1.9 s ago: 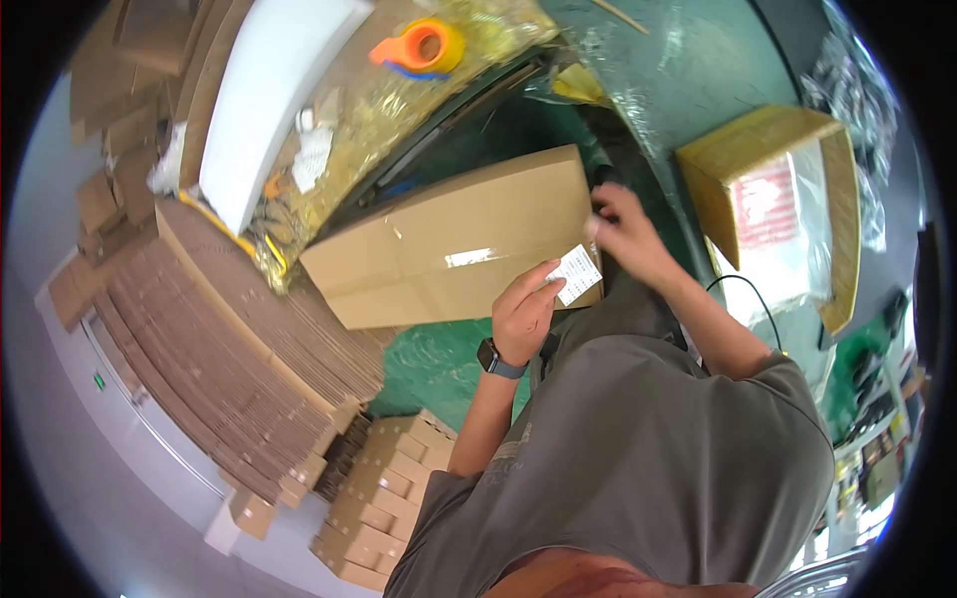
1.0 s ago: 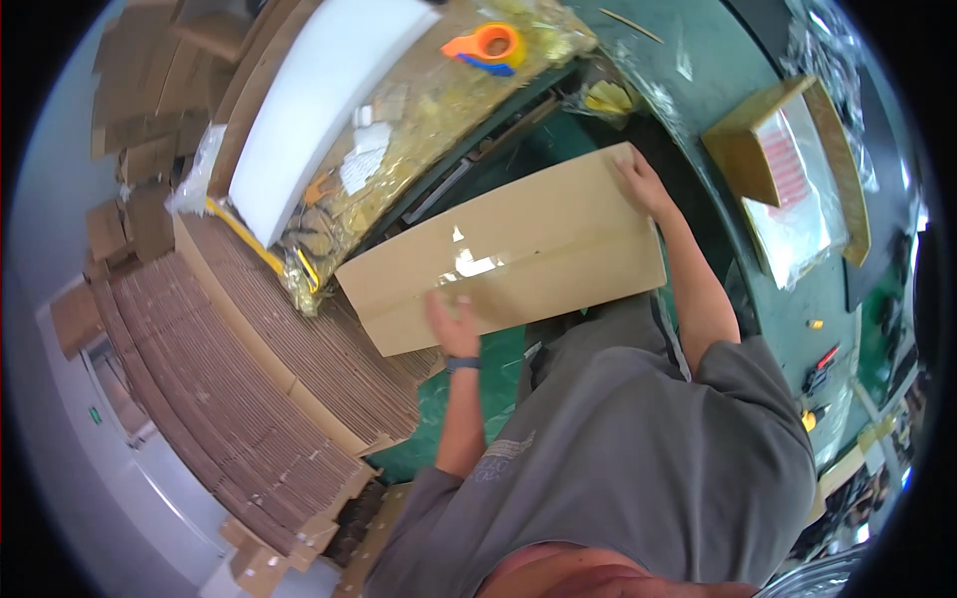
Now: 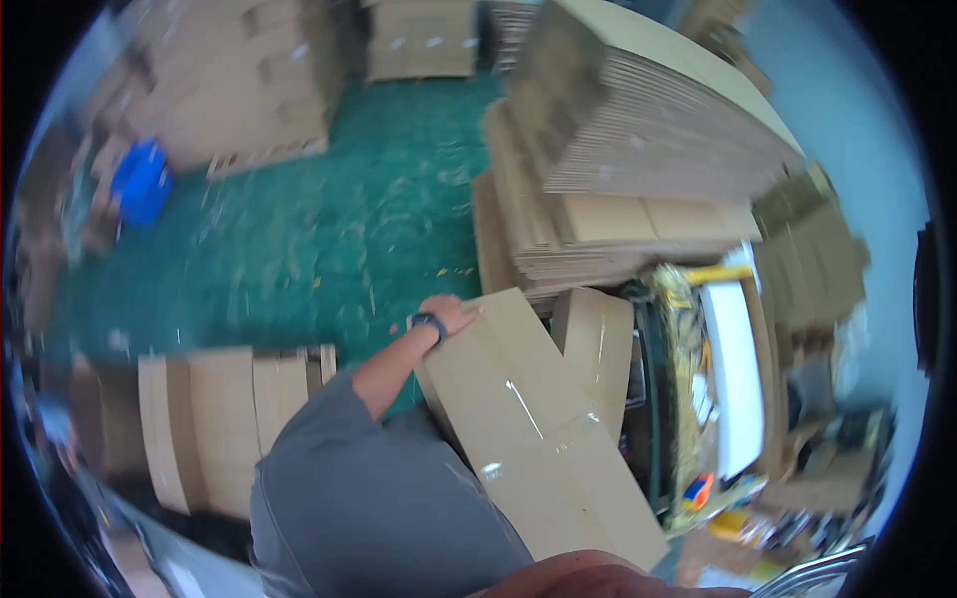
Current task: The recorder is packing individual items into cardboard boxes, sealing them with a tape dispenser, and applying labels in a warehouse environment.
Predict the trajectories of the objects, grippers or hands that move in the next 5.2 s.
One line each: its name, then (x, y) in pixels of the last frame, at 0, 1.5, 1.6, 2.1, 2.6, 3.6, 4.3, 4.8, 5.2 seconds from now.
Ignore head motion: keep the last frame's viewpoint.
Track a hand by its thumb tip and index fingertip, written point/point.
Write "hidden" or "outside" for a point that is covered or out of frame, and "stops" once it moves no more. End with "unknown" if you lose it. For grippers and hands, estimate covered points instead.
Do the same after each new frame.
long sealed cardboard box: (535, 434) (238, 445) (241, 445) (248, 462) (260, 505) (262, 511) (255, 508) hidden hidden
long folding cardboard carton: hidden hidden hidden hidden hidden hidden hidden (690, 58) (671, 39)
left hand: (483, 308)/(455, 311) (279, 422)/(277, 450) (311, 415)/(320, 445) (307, 438)/(327, 439) (335, 533)/(349, 538) (319, 541)/(331, 547) (429, 470)/(441, 480) (714, 131)/(724, 70) (645, 81)/(641, 71)
right hand: (663, 525)/(648, 522) (301, 361)/(297, 351) (278, 366)/(269, 350) (273, 397)/(274, 377) (321, 492)/(316, 470) (306, 504)/(303, 482) (343, 401)/(345, 398) (352, 507)/(351, 508) (417, 472)/(417, 475)

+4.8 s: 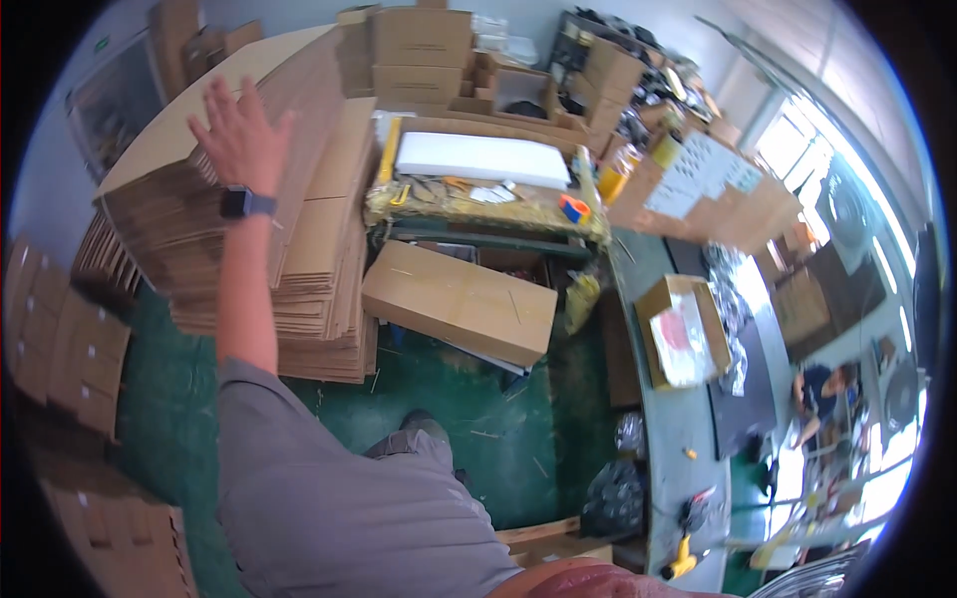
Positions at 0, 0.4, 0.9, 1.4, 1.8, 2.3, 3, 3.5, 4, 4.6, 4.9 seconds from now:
long folding cardboard carton: (217, 102) (184, 110) (259, 193) (438, 151) (419, 202) (456, 281) (505, 287) (539, 267) (491, 261) (474, 278) (487, 283)
left hand: (281, 113)/(243, 74) (203, 159)/(194, 158) (409, 289)/(411, 278) (491, 373)/(471, 357) (433, 368)/(418, 358) (425, 253)/(366, 279) (404, 320)/(377, 271) (423, 299)/(408, 314) (348, 298)/(335, 304) (376, 304)/(356, 273) (458, 336)/(439, 328)
right hand: (561, 513)/(561, 514) (519, 457)/(522, 457) (390, 133)/(357, 149) (553, 201)/(532, 176) (604, 213)/(598, 209) (620, 266)/(594, 258) (604, 260)/(591, 250) (628, 236)/(625, 245) (601, 225)/(589, 212) (564, 230)/(565, 212) (552, 264)/(553, 247)

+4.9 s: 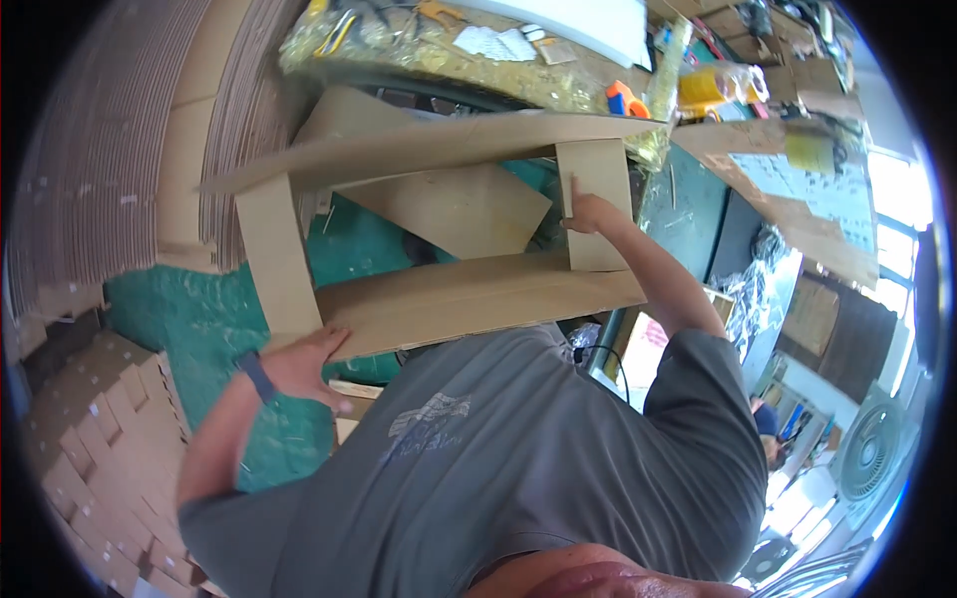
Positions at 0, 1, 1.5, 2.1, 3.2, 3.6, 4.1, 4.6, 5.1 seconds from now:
long folding cardboard carton: (441, 232) (463, 215) (434, 241) (424, 241) (421, 225) (421, 225) (433, 221) (465, 229) (490, 214)
orange and blue tape dispenser: (625, 103) (624, 105) (483, 115) (453, 184) (459, 365) (332, 282) (417, 235) (592, 192) (608, 180)
left hand: (345, 383)/(340, 326) (379, 252)/(359, 214) (418, 250)/(398, 178) (416, 244)/(399, 175) (420, 390)/(420, 335) (247, 299)/(248, 291) (259, 261)/(268, 280) (538, 178)/(492, 158) (527, 185)/(485, 159)
right hand: (558, 218)/(575, 185) (615, 99)/(629, 97) (474, 90)/(486, 91) (429, 174)/(451, 158) (492, 388)/(467, 379) (353, 301)/(326, 285) (441, 254)/(419, 234) (614, 205)/(597, 189) (613, 193)/(605, 176)

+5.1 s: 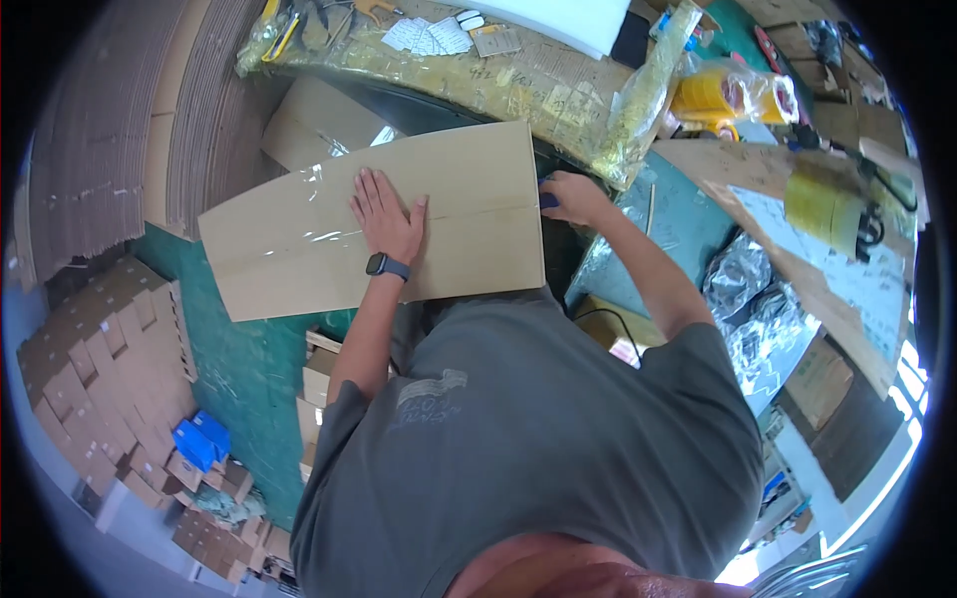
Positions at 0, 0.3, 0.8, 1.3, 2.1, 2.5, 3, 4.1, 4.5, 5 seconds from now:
long folding cardboard carton: (386, 224) (378, 223) (336, 238) (393, 170) (453, 177) stops
orange and blue tape dispenser: (550, 197) (599, 115) (590, 94) stops
bagged black bicycle saddle: hidden hidden hidden hidden (736, 271) (736, 271) (740, 273) (674, 277) (431, 169) (342, 121)
bagged black bicycle saddle: hidden hidden hidden hidden hidden (644, 428) (623, 425) (640, 467) (483, 226) (373, 157)
left hand: (421, 200)/(375, 172) (285, 222)/(248, 218) (178, 257)/(191, 245) (206, 197)/(219, 179) (401, 270)/(410, 254) (639, 337)/(640, 323) (730, 285)/(754, 261) (638, 301)/(627, 286) (400, 216)/(405, 194) (363, 174)/(360, 156)
right hand: (549, 214)/(546, 193) (589, 149)/(594, 123) (597, 304)/(621, 278) (598, 336)/(590, 307) (514, 349)/(509, 335) (630, 436)/(631, 444) (599, 445)/(605, 449) (623, 466)/(619, 459) (525, 270)/(537, 244) (413, 158)/(405, 135)

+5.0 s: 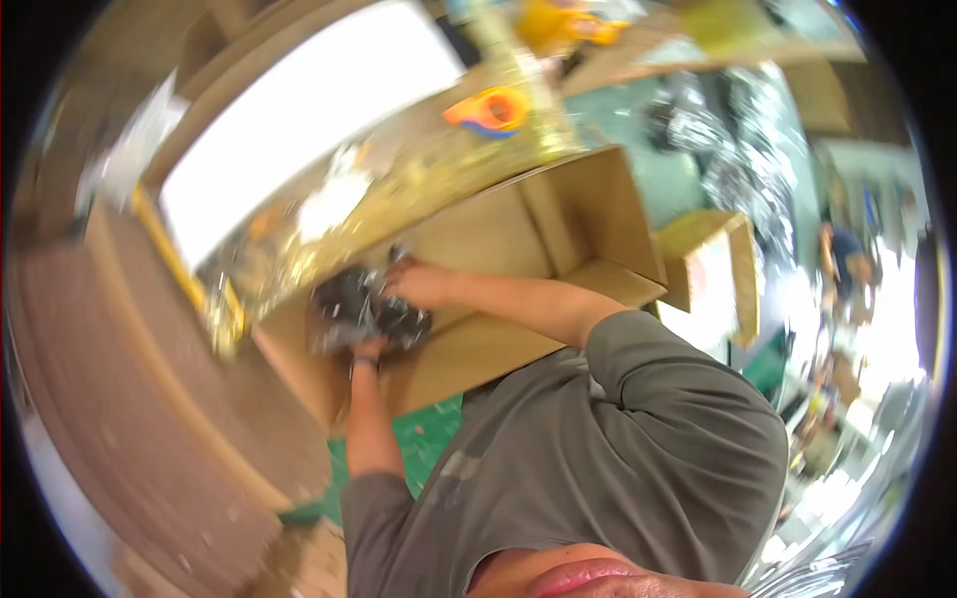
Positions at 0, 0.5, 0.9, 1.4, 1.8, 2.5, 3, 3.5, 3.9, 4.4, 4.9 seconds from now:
bagged black bicycle saddle: (685, 117) (685, 117) (686, 128) (705, 176) (481, 269) (469, 275) hidden hidden hidden (422, 272) (422, 272)
bagged black bicycle saddle: (746, 197) (746, 197) (741, 197) (749, 182) (609, 258) (509, 265) hidden hidden hidden (465, 266) (465, 266)
bagged black bicycle saddle: (762, 274) (762, 274) (762, 274) (762, 274) (762, 274) (762, 274) (758, 276) (730, 122) (587, 232) (490, 233) (503, 248)
bagged black bicycle saddle: hidden hidden (759, 215) (759, 215) (759, 215) (759, 215) (759, 215) (760, 193) (736, 187) (612, 236) (538, 236)
left hand: (399, 321)/(383, 309) (661, 177)/(658, 151) (702, 124)/(686, 154) (691, 215)/(678, 199) (483, 309)/(471, 294) (491, 261)/(457, 237) (742, 229)/(741, 213) (721, 175)/(716, 180) (593, 297)/(579, 277) (504, 262)/(486, 263) (502, 280)/(483, 263)
right hand: (428, 286)/(405, 275) (741, 219)/(743, 238) (722, 219)/(736, 228) (742, 214)/(740, 217) (674, 252)/(646, 216) (698, 199)/(702, 176) (728, 251)/(735, 239) (763, 210)/(772, 206) (739, 219)/(748, 223) (687, 237)/(668, 209) (533, 242)/(525, 226)

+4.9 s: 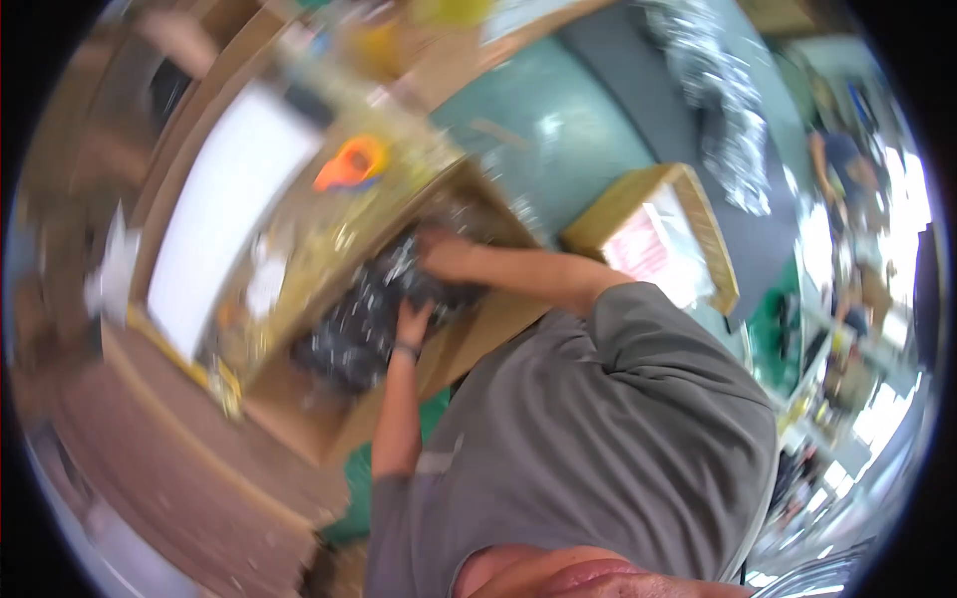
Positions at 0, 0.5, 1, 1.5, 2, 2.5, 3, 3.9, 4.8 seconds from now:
bagged black bicycle saddle: hidden (736, 135) (736, 135) (457, 222) (491, 202) (500, 211) (500, 211) hidden hidden
white foam sheet: (221, 209) (221, 209) (221, 209) (221, 209) (221, 209) (212, 242) (252, 196) (395, 311) (395, 311)
bagged black bicycle saddle: (756, 182) (756, 182) (756, 182) (756, 182) (756, 182) (756, 182) (756, 182) (738, 156) (551, 239)
bagged black bicycle saddle: hidden hidden hidden hidden hidden hidden (738, 92) (738, 92) (700, 83)
left hand: (433, 301)/(415, 287) (453, 300)/(428, 281) (471, 296)/(453, 275) (436, 364)/(416, 346) (426, 396)/(406, 384) (260, 206)/(252, 202) (288, 221)/(283, 209) (572, 214)/(559, 196) (553, 297)/(548, 261)
right hand: (438, 264)/(427, 250) (717, 144)/(730, 162) (730, 155)/(745, 157) (499, 268)/(509, 223) (499, 233)/(510, 210) (501, 318)/(498, 274) (594, 349)/(603, 317) (742, 177)/(760, 185) (683, 100)/(685, 107)

